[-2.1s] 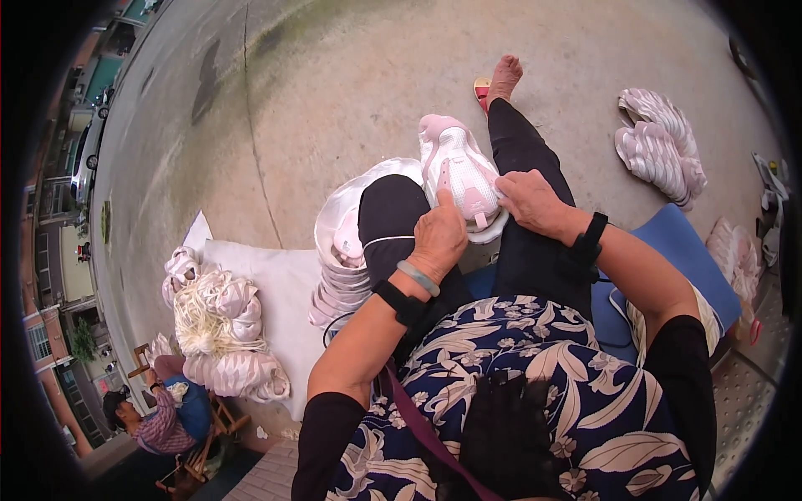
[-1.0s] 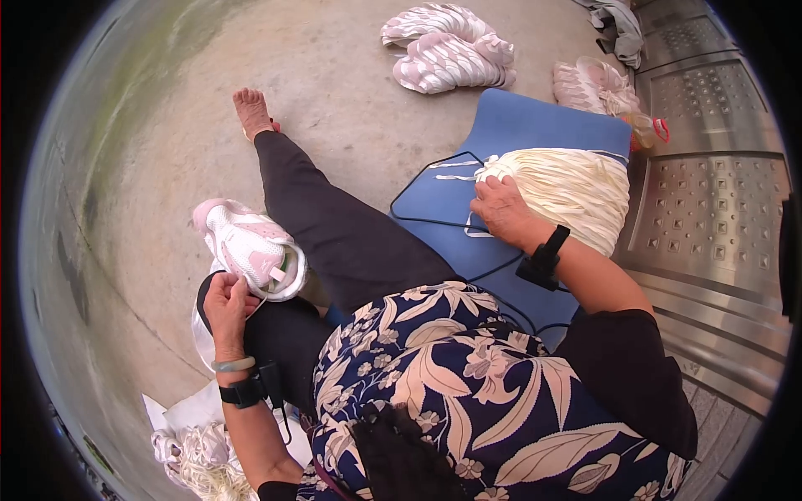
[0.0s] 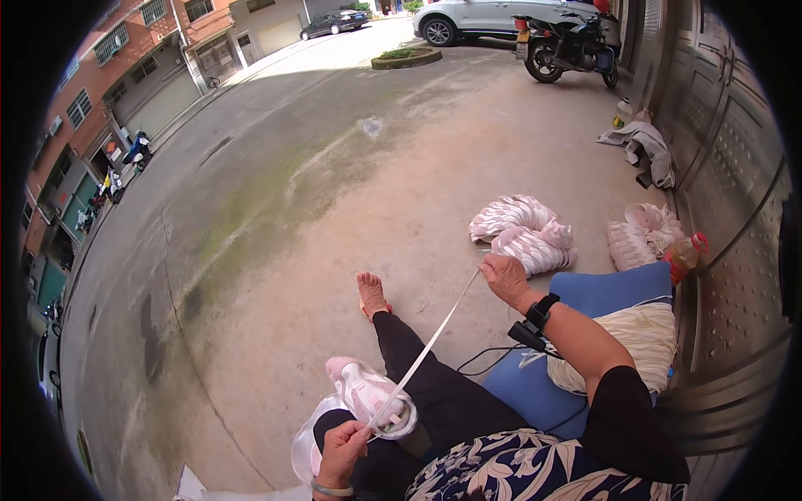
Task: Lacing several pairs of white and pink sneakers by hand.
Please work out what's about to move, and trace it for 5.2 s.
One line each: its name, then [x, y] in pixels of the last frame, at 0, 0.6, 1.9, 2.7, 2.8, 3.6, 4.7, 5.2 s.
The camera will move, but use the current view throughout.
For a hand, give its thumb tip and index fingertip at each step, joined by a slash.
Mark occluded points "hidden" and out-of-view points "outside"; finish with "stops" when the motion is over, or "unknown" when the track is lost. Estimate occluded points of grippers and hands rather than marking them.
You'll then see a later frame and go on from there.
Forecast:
flat white shoelace: [426, 351] [416, 368] [366, 378] [365, 379] [365, 380] [364, 382] stops
left hand: [367, 430]/[373, 433] [380, 411]/[376, 408] [361, 383]/[354, 384] [361, 384]/[352, 385] [361, 384]/[352, 385] [358, 391]/[353, 391] stops
right hand: [479, 268]/[485, 270] [378, 410]/[378, 408] [374, 372]/[377, 372] [372, 372]/[375, 373] [372, 372]/[374, 372] [372, 373]/[371, 373] [366, 377]/[369, 377] [364, 381]/[368, 382]

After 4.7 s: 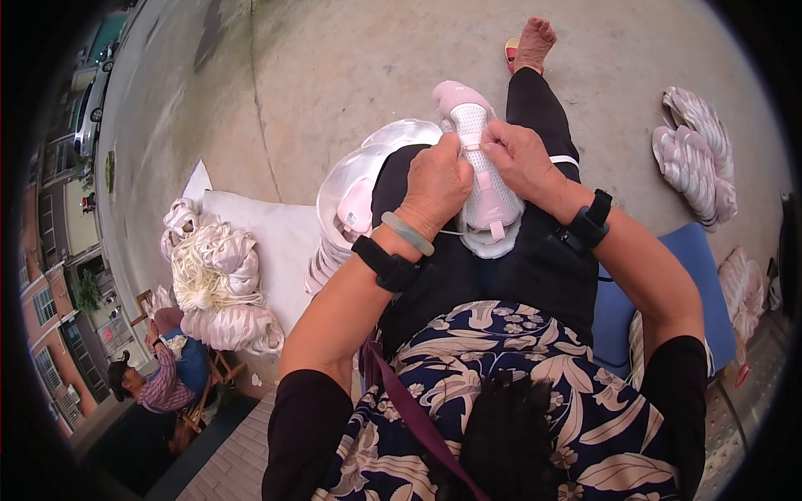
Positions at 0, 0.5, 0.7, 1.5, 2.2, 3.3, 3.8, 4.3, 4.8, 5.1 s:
flat white shoelace: [471, 148] [467, 149] [469, 148] [449, 155] [471, 148] [532, 185] [498, 287] [482, 305] [482, 149] [481, 149]
left hand: [459, 158]/[455, 156] [457, 155]/[454, 147] [464, 153]/[459, 143] [313, 195]/[309, 194] [412, 161]/[407, 161] [175, 191]/[176, 188] [133, 235]/[134, 230] [99, 260]/[100, 259] [295, 216]/[297, 229] [448, 177]/[449, 188]
right hand: [485, 144]/[487, 145] [479, 147]/[481, 150] [477, 148]/[482, 151] [515, 152]/[499, 133] [534, 150]/[528, 144] [775, 256]/[777, 248] unknown

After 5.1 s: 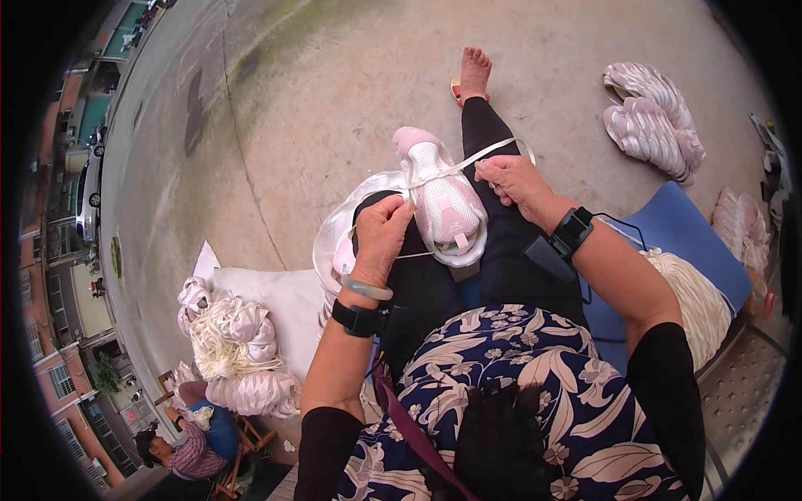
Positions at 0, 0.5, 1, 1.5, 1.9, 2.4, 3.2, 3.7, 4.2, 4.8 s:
flat white shoelace: [435, 177] [443, 173] [441, 173] [429, 177] [432, 178] [430, 178] [427, 179] [421, 177] [420, 182] [417, 185]
left hand: [413, 206]/[417, 216] [437, 182]/[436, 177] [436, 183]/[435, 178] [383, 179]/[387, 179] [406, 185]/[408, 187] [403, 178]/[404, 173] [411, 177]/[401, 170] [427, 197]/[414, 185] [417, 201]/[410, 198] [411, 201]/[411, 196]
right hand: [479, 164]/[482, 179] [454, 165]/[456, 173] [450, 165]/[456, 172] [446, 170]/[451, 171] [457, 172]/[464, 167] [449, 193]/[463, 179] [448, 191]/[432, 185] [438, 180]/[431, 176] [429, 194]/[426, 183] [426, 190]/[423, 180]

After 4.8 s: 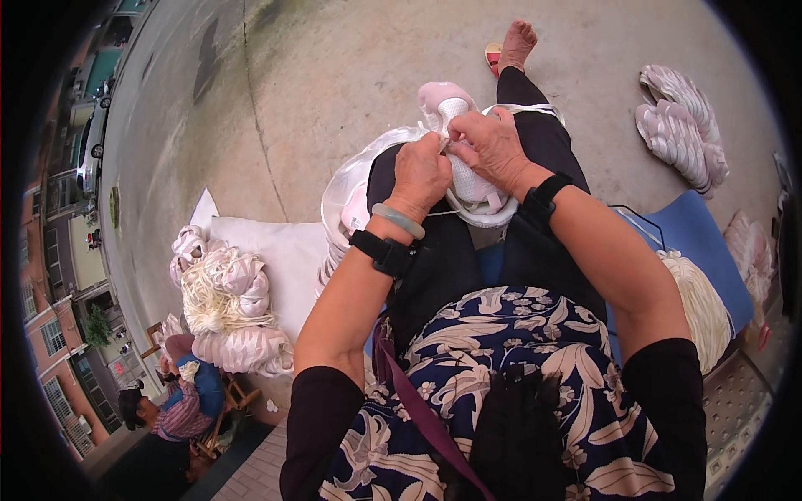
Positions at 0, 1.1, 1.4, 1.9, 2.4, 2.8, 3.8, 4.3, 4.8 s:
flat white shoelace: [447, 140] [438, 136] [455, 133] [455, 133] [461, 130] [454, 130] stops
left hand: [439, 157]/[438, 151] [440, 151]/[438, 140] [434, 156]/[423, 135] [436, 139]/[425, 128] [442, 135]/[441, 131] [427, 124]/[432, 113] [443, 125]/[445, 117] [421, 120]/[424, 115] [452, 138]/[436, 125]
right hand: [456, 147]/[455, 136] [454, 156]/[459, 153] [621, 212]/[627, 218] [582, 181]/[590, 175] [495, 161]/[493, 152] [538, 221]/[546, 222] [647, 335]/[642, 330] [629, 285]/[637, 274] [465, 157]/[471, 108]

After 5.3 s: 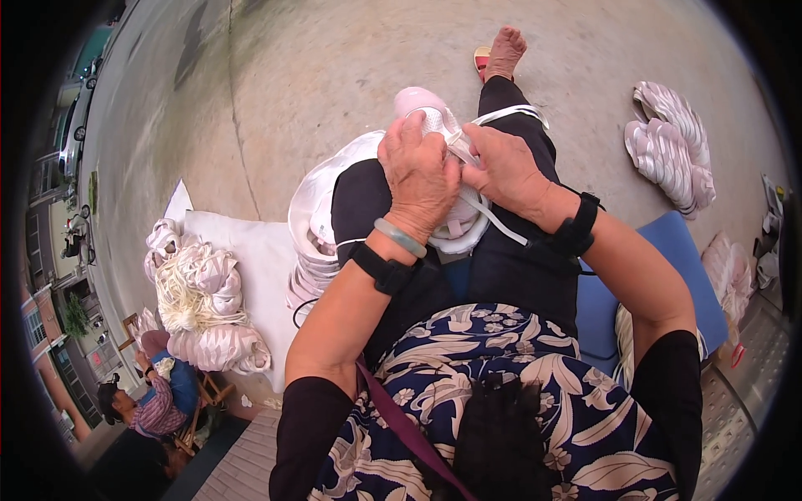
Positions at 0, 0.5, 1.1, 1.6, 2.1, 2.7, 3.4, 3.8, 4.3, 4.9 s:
white and pink sneaker upper: [451, 163] [453, 164] [463, 176] [454, 174] [465, 176] [452, 184] [445, 191] [452, 176] stops
flat white shoelace: [454, 138] [452, 141] [462, 151] [467, 149] [468, 144] [424, 156] [431, 176] [446, 163] [449, 172] [441, 166]
left hand: [450, 159]/[440, 156] [448, 156]/[430, 143] [453, 154]/[448, 143] [454, 154]/[453, 144] [454, 166]/[453, 151] [249, 328]/[248, 332] [144, 359]/[148, 349] [144, 403]/[155, 402] [160, 404]/[160, 393] [174, 372]/[188, 379]
right hand: [464, 167]/[466, 134] [469, 166]/[467, 139] [468, 156]/[460, 151] [469, 155]/[457, 153] [469, 161]/[456, 137] [466, 141]/[463, 129] [461, 143]/[464, 144] [465, 113]/[463, 119] [450, 122]/[446, 123] [459, 114]/[453, 119]

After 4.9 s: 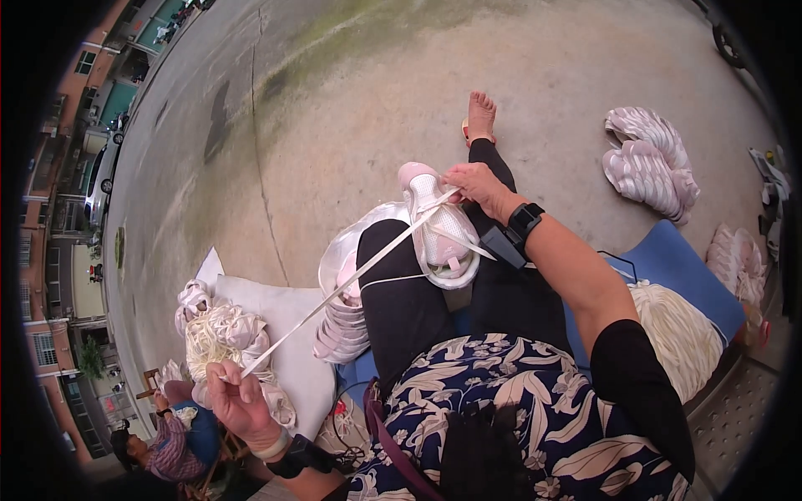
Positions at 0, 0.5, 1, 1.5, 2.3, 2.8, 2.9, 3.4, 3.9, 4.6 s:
flat white shoelace: [429, 213] [427, 218] [426, 218] [418, 258] [420, 237] [421, 241] [421, 240] [415, 255] [427, 248] [463, 303]
left hand: [209, 373]/[222, 380] [234, 410]/[238, 416] [230, 416]/[237, 422] [202, 321]/[214, 310] [404, 254]/[419, 251] [420, 249]/[430, 255] [421, 249]/[431, 255] [414, 270]/[422, 271] [429, 294]/[408, 239] [442, 324]/[444, 331]
right hand: [444, 176]/[441, 182] [444, 186]/[438, 189] [485, 253]/[476, 232] [725, 192]/[708, 170] [446, 241]/[439, 241] [433, 254]/[428, 248] [433, 253]/[428, 247] [425, 268]/[421, 262] [406, 292]/[404, 289] [621, 156]/[618, 161]

